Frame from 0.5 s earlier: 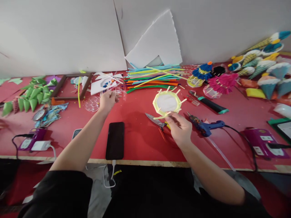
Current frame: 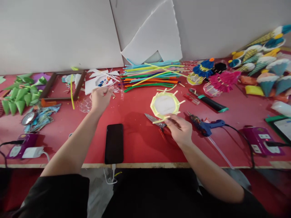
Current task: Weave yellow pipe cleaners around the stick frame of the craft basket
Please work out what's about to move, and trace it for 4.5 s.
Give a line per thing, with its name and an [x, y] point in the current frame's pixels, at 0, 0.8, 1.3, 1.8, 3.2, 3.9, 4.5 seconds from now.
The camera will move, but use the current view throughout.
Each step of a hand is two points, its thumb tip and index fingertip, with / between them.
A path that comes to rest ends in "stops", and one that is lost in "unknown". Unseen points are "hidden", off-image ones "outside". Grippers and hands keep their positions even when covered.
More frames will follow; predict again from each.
yellow woven basket frame with sticks: [165, 105] [144, 124] [143, 135] [144, 134] [144, 133] [144, 140] [147, 142]
left hand: [111, 89]/[112, 94] [144, 115]/[147, 111] [144, 140]/[143, 123] [145, 130]/[148, 126] [143, 131]/[146, 128] [146, 136]/[145, 132] [147, 138]/[150, 135]
right hand: [164, 120]/[163, 118] [155, 134]/[150, 133] [156, 129]/[149, 128] [152, 131]/[150, 131] [152, 131]/[149, 133] [154, 127]/[149, 129] [159, 131]/[154, 134]

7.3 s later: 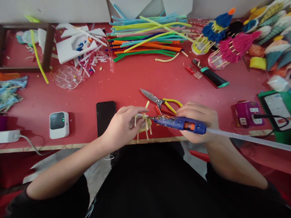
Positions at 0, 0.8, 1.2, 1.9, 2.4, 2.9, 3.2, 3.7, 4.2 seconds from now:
yellow woven basket frame with sticks: [143, 124] [143, 125] [146, 126] [140, 124] [140, 126] [140, 123] [140, 123] [143, 132] [143, 130]
blue hot glue gun: [181, 124] [193, 104] [193, 103] [191, 101] stops
left hand: [141, 119]/[147, 112] [141, 117]/[139, 112] [145, 121]/[145, 117] [140, 119]/[143, 116] [142, 121]/[143, 116] [138, 122]/[143, 119] [138, 125]/[144, 121] [144, 123]/[144, 122] [144, 125]/[147, 123]
right hand: [179, 123]/[179, 124] [202, 104]/[194, 100] [177, 107]/[170, 106] [154, 115]/[151, 123] [156, 123]/[152, 127] [148, 124]/[153, 125] [144, 126]/[147, 119] [147, 123]/[150, 124] [149, 124]/[150, 126]

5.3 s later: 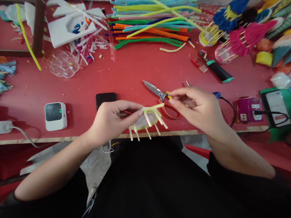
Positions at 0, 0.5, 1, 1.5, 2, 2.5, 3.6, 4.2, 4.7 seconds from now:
yellow woven basket frame with sticks: [145, 120] [145, 114] [142, 112] [142, 114] [143, 114] [142, 114] [143, 112] [146, 113] [148, 117]
scissors with yellow and red handles: [163, 96] [165, 97] [182, 110] [179, 110] [179, 109] [177, 109] [164, 101] stops
left hand: [142, 113]/[145, 110] [140, 104]/[140, 102] [136, 104]/[138, 101] [139, 108]/[142, 105] [140, 108]/[143, 105] [140, 108]/[143, 104] [141, 102]/[140, 102] [142, 102]/[141, 99] [142, 107]/[144, 104]
right hand: [169, 104]/[166, 99] [176, 111]/[176, 105] [179, 120]/[187, 112] [181, 115]/[189, 110] [182, 113]/[194, 108] [181, 112]/[187, 109] [170, 103]/[166, 102] [148, 100]/[151, 101] [148, 102]/[151, 101]

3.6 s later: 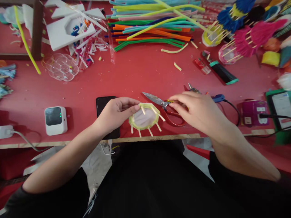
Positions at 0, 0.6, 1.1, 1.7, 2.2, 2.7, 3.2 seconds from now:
yellow woven basket frame with sticks: [144, 117] [147, 119] [149, 122] [148, 117] [147, 108] [138, 94] [136, 93]
short yellow pipe cleaner piece: [177, 66] [177, 66] [177, 66] [177, 64] [136, 53] [109, 56] [109, 56]
left hand: [142, 107]/[141, 106] [143, 107]/[142, 104] [144, 112]/[145, 108] [141, 111]/[141, 100] [140, 98]/[141, 92] [126, 85]/[127, 82] [126, 85]/[124, 84]
right hand: [172, 107]/[168, 105] [150, 106]/[152, 105] [149, 107]/[152, 106] [174, 72]/[173, 70] [134, 55]/[136, 60] [205, 73]/[201, 76] [207, 84]/[216, 94]

